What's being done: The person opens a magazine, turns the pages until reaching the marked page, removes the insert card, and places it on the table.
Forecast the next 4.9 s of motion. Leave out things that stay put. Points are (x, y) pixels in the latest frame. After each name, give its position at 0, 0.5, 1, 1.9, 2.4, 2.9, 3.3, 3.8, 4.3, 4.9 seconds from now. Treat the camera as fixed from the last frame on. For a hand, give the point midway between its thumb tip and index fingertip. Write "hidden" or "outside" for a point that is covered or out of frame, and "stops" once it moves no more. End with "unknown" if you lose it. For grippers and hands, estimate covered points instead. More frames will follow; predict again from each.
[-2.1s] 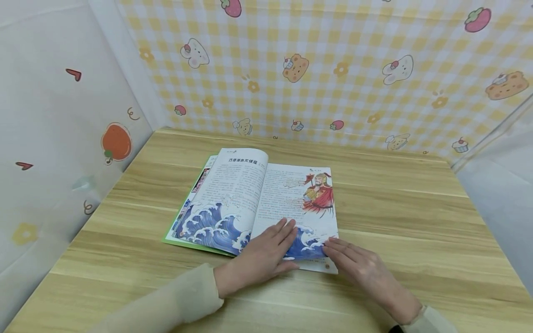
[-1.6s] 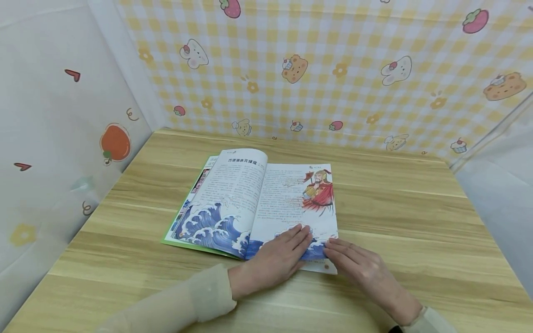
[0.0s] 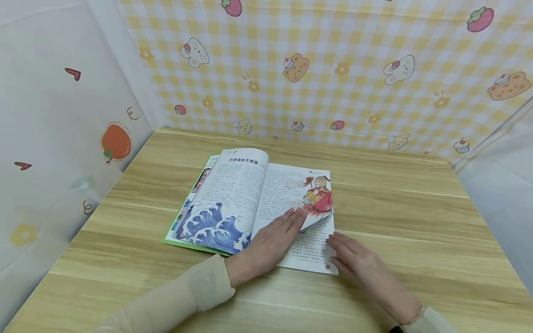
left hand: (295, 226) (294, 220) (293, 216) (292, 235) (291, 235) (285, 231) (282, 230) (279, 229) (259, 226) (243, 228)
right hand: (325, 253) (319, 262) stops

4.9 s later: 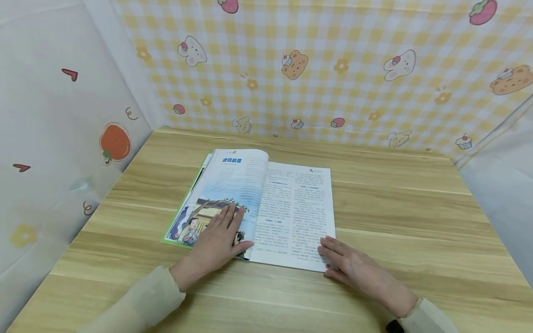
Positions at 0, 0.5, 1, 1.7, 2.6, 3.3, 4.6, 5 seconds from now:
left hand: (244, 227) (238, 227) (232, 226) (232, 227) unknown

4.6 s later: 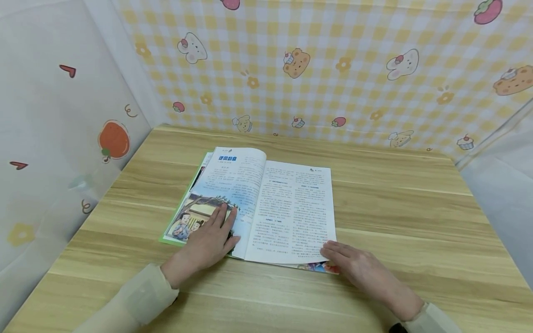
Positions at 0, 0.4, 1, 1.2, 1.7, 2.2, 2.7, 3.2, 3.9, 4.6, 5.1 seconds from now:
left hand: (233, 225) (234, 223) (235, 222) (236, 222) (252, 226) (298, 253) (313, 254) (318, 253) (321, 252) (319, 248) (317, 240)
right hand: (323, 260) (327, 257) (328, 255) (328, 255) (328, 257) (328, 258) (328, 257) (329, 257) (330, 258) (340, 251) (318, 263)

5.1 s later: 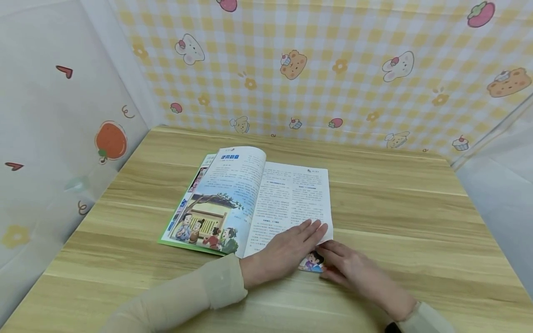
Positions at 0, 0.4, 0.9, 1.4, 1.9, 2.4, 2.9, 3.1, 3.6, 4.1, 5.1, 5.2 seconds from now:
left hand: (315, 240) (311, 232) (304, 231) (301, 238) (307, 250) (300, 241) (270, 219) (261, 217) (244, 217) (231, 222) stops

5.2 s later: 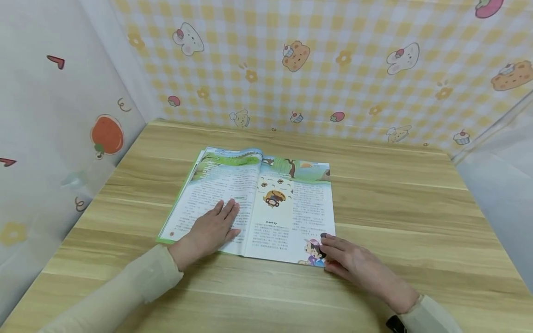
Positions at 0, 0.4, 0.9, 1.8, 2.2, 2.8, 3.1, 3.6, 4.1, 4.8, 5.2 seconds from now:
right hand: (320, 258) (319, 256) (315, 229) (286, 205) (282, 208) (281, 209) (280, 211) (279, 212) (281, 210) (285, 212) (285, 212)

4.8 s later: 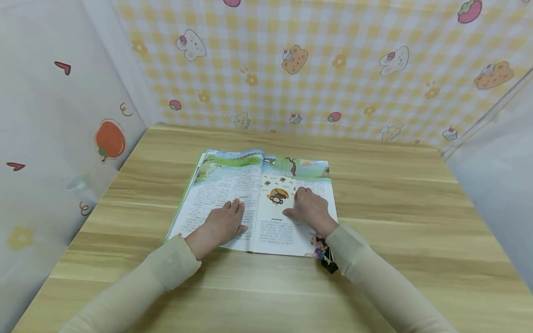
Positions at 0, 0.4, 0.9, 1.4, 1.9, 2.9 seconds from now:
white monkey picture card: (277, 198) (278, 197) (278, 198) (278, 197) (280, 197) (365, 208)
right hand: (288, 208) (289, 208) (289, 208) (289, 205) (293, 201) (380, 215)

